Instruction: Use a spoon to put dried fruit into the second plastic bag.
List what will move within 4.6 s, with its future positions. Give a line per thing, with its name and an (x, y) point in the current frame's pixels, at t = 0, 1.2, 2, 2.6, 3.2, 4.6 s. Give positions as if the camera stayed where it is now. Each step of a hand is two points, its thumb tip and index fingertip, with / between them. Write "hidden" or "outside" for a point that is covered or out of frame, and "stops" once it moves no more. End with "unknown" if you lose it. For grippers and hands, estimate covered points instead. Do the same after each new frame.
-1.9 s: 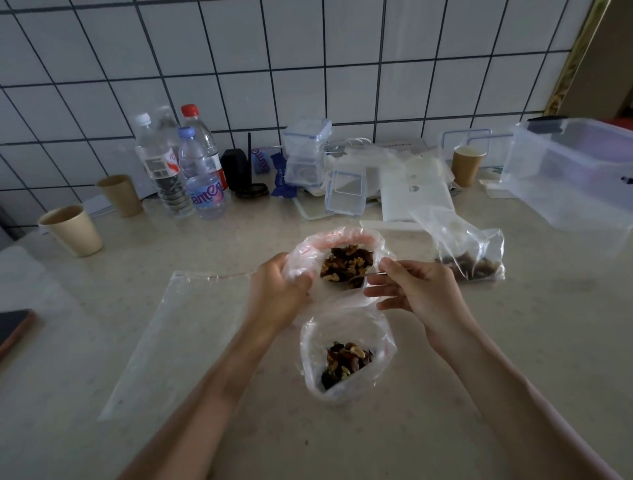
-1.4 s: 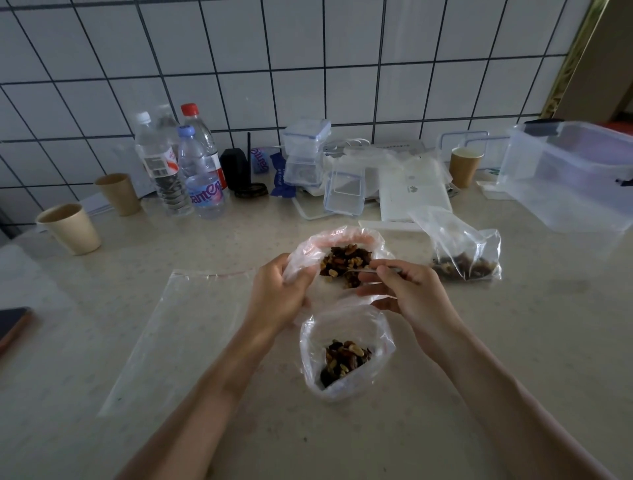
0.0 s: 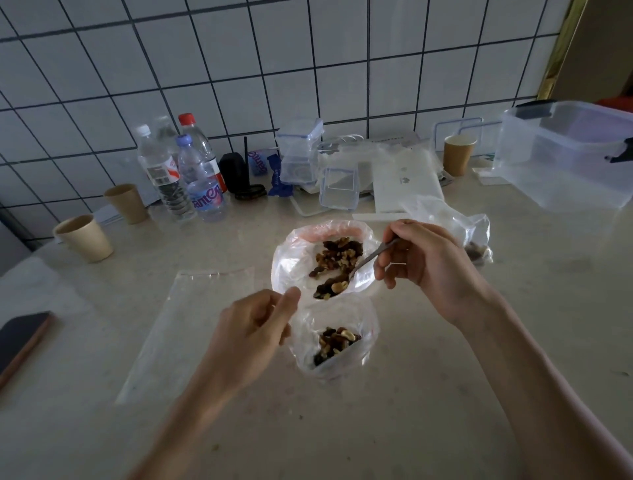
metal spoon: (364, 261) (371, 245) (379, 253) (383, 247) (373, 256) (373, 244)
left hand: (294, 287)/(294, 325) (307, 242)/(295, 238) (315, 219)/(315, 228) (313, 231)/(311, 233) (317, 227)/(321, 230) (323, 287)/(317, 298)
right hand: (394, 226)/(382, 244) (416, 214)/(394, 231) (387, 225)/(391, 242) (394, 225)/(393, 239) (393, 245)/(380, 254) (411, 216)/(389, 236)

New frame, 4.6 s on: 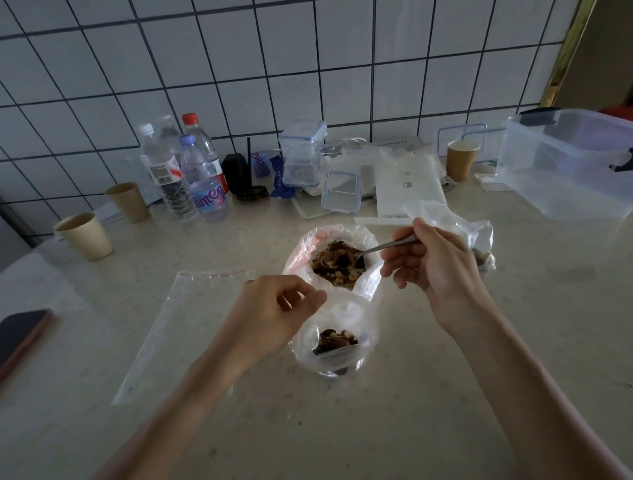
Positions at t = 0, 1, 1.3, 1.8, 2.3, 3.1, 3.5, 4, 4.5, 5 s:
metal spoon: (376, 248) (377, 256) (384, 264) (376, 262) (373, 265) (374, 250) (364, 277) (362, 265) (383, 262) (382, 267)
left hand: (325, 291)/(318, 302) (303, 247)/(275, 246) (326, 273)/(301, 261) (326, 275)/(315, 246) (325, 267)/(314, 242) (288, 267)/(280, 263) (302, 303)/(303, 314) (296, 294)/(293, 304) (322, 260)/(286, 259) (323, 286)/(305, 283)
right hand: (415, 221)/(392, 240) (418, 221)/(397, 244) (403, 223)/(394, 251) (397, 240)/(384, 258) (398, 250)/(380, 263) (415, 216)/(392, 238) (389, 224)/(376, 256) (397, 218)/(378, 249) (413, 224)/(400, 249) (401, 233)/(395, 255)

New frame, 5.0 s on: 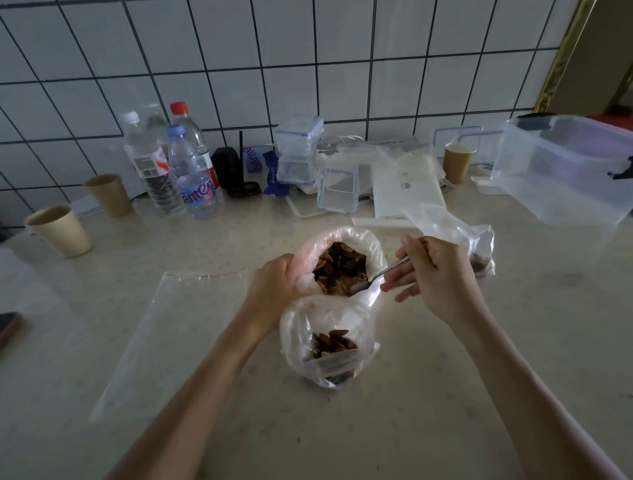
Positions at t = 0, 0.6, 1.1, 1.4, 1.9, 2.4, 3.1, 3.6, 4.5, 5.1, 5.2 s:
metal spoon: (384, 271) (370, 273) (372, 269) (373, 259) (370, 270) (388, 282) (377, 258) (364, 269) (368, 259) (372, 256) (369, 266)
left hand: (321, 290)/(302, 287) (329, 283)/(314, 263) (315, 271)/(305, 254) (305, 257)/(296, 247) (289, 296)/(286, 300) (292, 301)/(296, 302) (314, 251)/(279, 243) (327, 281)/(313, 266) (312, 262)/(306, 250) (286, 288)/(280, 296) (297, 307)/(290, 319)
right hand: (404, 237)/(397, 260) (395, 261)/(377, 269) (400, 259)/(379, 266) (408, 248)/(386, 254) (405, 235)/(385, 253) (396, 241)/(391, 271) (411, 234)/(391, 251) (384, 253)/(374, 267) (402, 248)/(384, 255) (409, 229)/(388, 247) (403, 230)/(384, 253)

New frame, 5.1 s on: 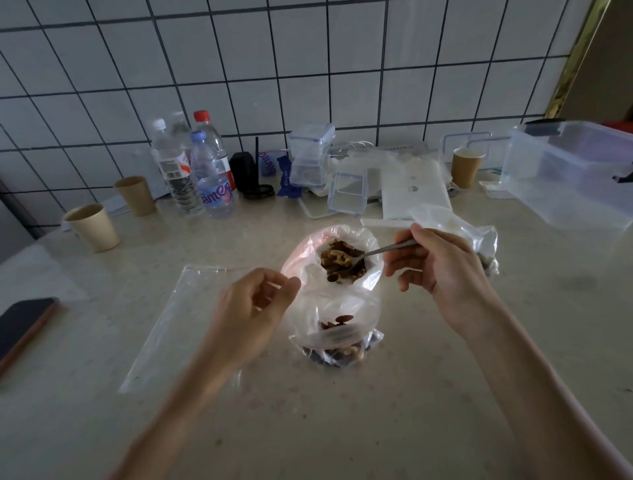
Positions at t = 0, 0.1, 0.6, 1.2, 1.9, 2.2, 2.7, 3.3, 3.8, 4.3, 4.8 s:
metal spoon: (377, 251) (373, 260) (340, 294) (378, 254) (374, 266) (371, 264) (367, 264) (373, 261) (384, 242) (382, 275) (380, 275)
left hand: (296, 278)/(290, 287) (306, 296)/(299, 308) (297, 296)/(297, 302) (291, 258)/(282, 272) (314, 269)/(309, 270) (321, 264)/(319, 259) (332, 261)/(322, 248) (318, 261)/(315, 237) (308, 250)/(307, 240) (320, 284)/(319, 289) (310, 284)/(308, 287)
right hand: (412, 227)/(392, 243) (405, 227)/(387, 248) (361, 258)/(347, 279) (417, 226)/(394, 244) (388, 249)/(377, 262) (389, 254)/(378, 259) (386, 258)/(374, 261) (397, 255)/(381, 258) (422, 226)/(405, 233) (398, 230)/(391, 260) (403, 222)/(395, 259)

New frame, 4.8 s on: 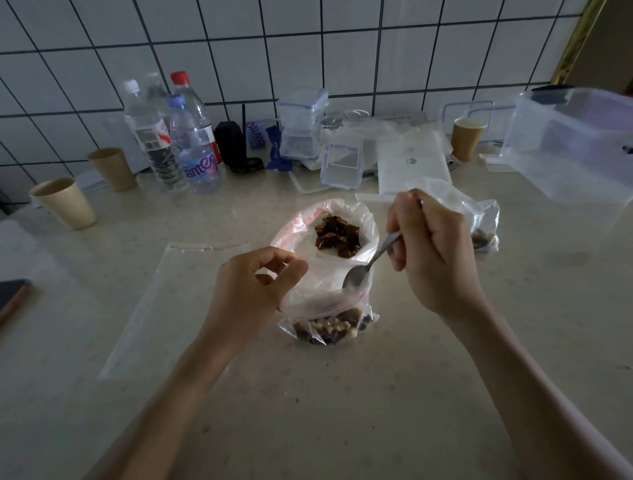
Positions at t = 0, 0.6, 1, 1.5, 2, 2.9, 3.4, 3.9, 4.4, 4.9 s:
metal spoon: (378, 252) (385, 229) (395, 229) (387, 237) (385, 242) (379, 240) (388, 242) (391, 238) (391, 237) (377, 242)
pink-white plastic bag of dried fruit: (328, 236) (328, 236) (330, 234) (341, 235) (337, 234) (337, 233) (342, 236) stops
left hand: (302, 263)/(300, 266) (283, 231)/(278, 238) (318, 232)/(294, 217) (321, 247)/(320, 235) (324, 251)/(316, 234) (337, 260)/(320, 231) (319, 239)/(315, 236) (339, 255)/(315, 230) (339, 252)/(319, 229) (326, 226)/(325, 236)
right hand: (404, 194)/(395, 235) (432, 201)/(409, 218) (417, 194)/(404, 220) (399, 200)/(394, 231) (405, 215)/(395, 234) (405, 223)/(388, 238) (412, 214)/(402, 231) (411, 211)/(402, 228) (410, 209)/(402, 225) (394, 233)/(380, 239)

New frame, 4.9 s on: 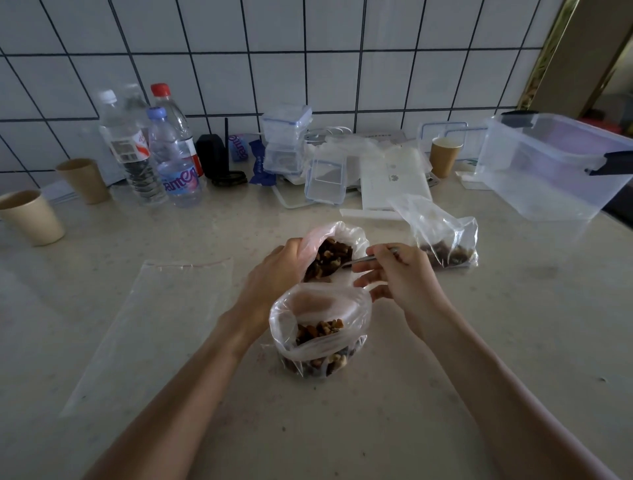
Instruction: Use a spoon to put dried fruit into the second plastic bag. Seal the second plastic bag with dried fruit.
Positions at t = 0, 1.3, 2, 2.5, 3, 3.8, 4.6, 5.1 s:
metal spoon: (363, 259) (374, 244) (362, 266) (363, 249) (364, 268) (358, 276) hidden hidden
left hand: (311, 243)/(310, 252) (284, 260)/(284, 283) (276, 281)/(279, 297) (281, 283)/(285, 296) (283, 277)/(283, 287) (295, 315)/(283, 285) (266, 287)/(285, 289) (259, 297)/(253, 302)
right hand: (379, 250)/(366, 256) (408, 212)/(394, 230) (390, 239)/(372, 258) (405, 229)/(385, 241) (386, 261)/(402, 240) (347, 306)/(359, 309) (367, 287)/(354, 298) (374, 296)/(383, 313)

